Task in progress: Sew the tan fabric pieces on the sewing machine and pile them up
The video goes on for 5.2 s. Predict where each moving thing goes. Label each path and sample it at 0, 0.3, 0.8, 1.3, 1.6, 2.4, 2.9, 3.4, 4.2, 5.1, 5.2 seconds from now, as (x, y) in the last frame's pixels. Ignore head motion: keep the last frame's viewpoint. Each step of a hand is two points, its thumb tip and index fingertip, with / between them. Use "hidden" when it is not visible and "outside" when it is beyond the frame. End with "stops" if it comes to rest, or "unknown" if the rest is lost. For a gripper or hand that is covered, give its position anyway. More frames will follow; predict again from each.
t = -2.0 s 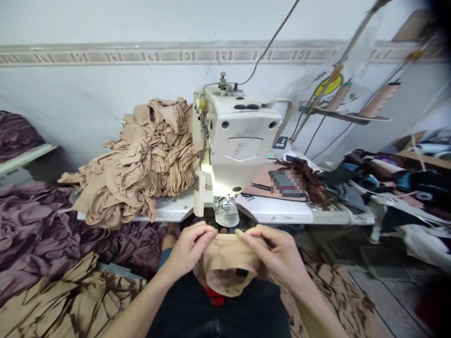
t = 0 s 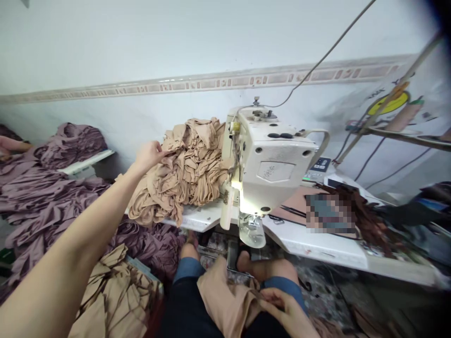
tan fabric piece: hidden (168, 180) (204, 302) (231, 311) (244, 312) (249, 273) (255, 252) (252, 247) (247, 260) (258, 318) (254, 305)
left hand: (167, 152)/(163, 153) (182, 165)/(181, 164) (221, 290)/(221, 289) (226, 301)/(229, 289) (246, 300)/(235, 305) (237, 245)/(241, 254) (245, 222)/(237, 224) (243, 217)/(237, 220) (230, 270)/(225, 276) (256, 299)/(246, 302) (250, 286)/(243, 287)
right hand: (258, 296)/(260, 300) (243, 300)/(243, 305) (208, 323)/(220, 316) (241, 307)/(246, 317) (251, 304)/(260, 313) (274, 253)/(273, 266) (276, 231)/(276, 242) (275, 233)/(274, 244) (237, 266)/(232, 262) (267, 302)/(264, 302) (264, 289)/(267, 302)

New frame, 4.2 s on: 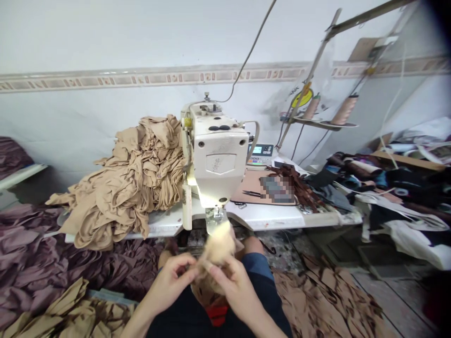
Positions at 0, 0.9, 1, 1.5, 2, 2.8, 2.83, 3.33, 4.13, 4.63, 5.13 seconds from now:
tan fabric piece: (217, 253) (232, 306) (228, 295) (220, 274) (223, 250) (230, 262) (232, 264) (228, 267) hidden hidden hidden
tan fabric piece: hidden hidden hidden hidden hidden hidden hidden (149, 193) (193, 337) (206, 322) (213, 290)
left hand: (202, 270)/(199, 277) (228, 288)/(222, 294) (221, 279)/(217, 281) (206, 253)/(214, 258) (208, 223)/(203, 228) (177, 212)/(177, 209) (171, 209)/(171, 205) (158, 178)/(151, 177) (204, 328)/(198, 325) (214, 300)/(207, 306) (207, 271)/(214, 269)
right hand: (207, 264)/(204, 260) (237, 287)/(235, 288) (234, 276)/(238, 286) (229, 250)/(230, 261) (228, 224)/(232, 233) (251, 249)/(257, 267) (253, 250)/(258, 267) (256, 264)/(260, 280) (192, 328)/outside (219, 321)/(229, 310) (226, 268)/(231, 285)

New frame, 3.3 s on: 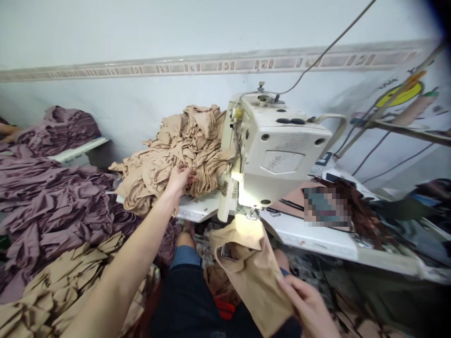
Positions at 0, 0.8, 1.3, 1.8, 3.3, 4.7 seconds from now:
tan fabric piece: (185, 176) (207, 315) (221, 307) (234, 283) (248, 241) (243, 336)
left hand: (196, 164)/(189, 161) (217, 312)/(211, 306) (232, 291)/(223, 294) (230, 263)/(237, 264) (239, 209)/(232, 212) (250, 319)/(239, 318)
right hand: (285, 277)/(285, 294) (209, 307)/(225, 327) (235, 313)/(245, 307) (252, 269)/(253, 286) (269, 223)/(271, 241) (246, 322)/outside

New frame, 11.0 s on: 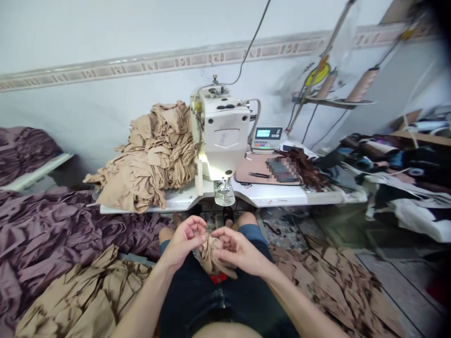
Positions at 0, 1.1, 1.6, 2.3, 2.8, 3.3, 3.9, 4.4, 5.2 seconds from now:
tan fabric piece: (213, 255) (225, 238) (228, 227) (228, 208) (226, 208) (210, 214) (228, 262) (226, 259) (228, 234)
left hand: (209, 236)/(205, 229) (221, 229)/(218, 229) (215, 219)/(222, 223) (219, 191)/(214, 192) (214, 189)/(212, 192) (194, 206)/(193, 214) (210, 231)/(208, 238) (229, 254)/(224, 264) (215, 219)/(222, 225)
right hand: (214, 254)/(213, 242) (232, 227)/(237, 238) (239, 219)/(239, 228) (241, 192)/(244, 202) (242, 192)/(244, 202) (218, 225)/(217, 220) (225, 266)/(241, 270) (233, 248)/(230, 248) (238, 218)/(238, 228)

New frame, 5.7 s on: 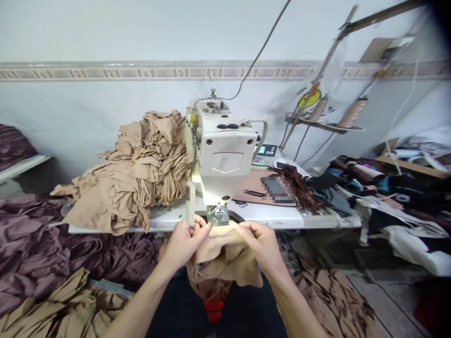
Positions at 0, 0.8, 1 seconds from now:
tan fabric piece: (227, 252) (222, 242) (234, 265)
left hand: (210, 226)/(206, 231) (207, 213)/(203, 214) (181, 221)/(180, 215)
right hand: (234, 224)/(235, 234) (240, 229)/(244, 245) (256, 256)/(261, 277)

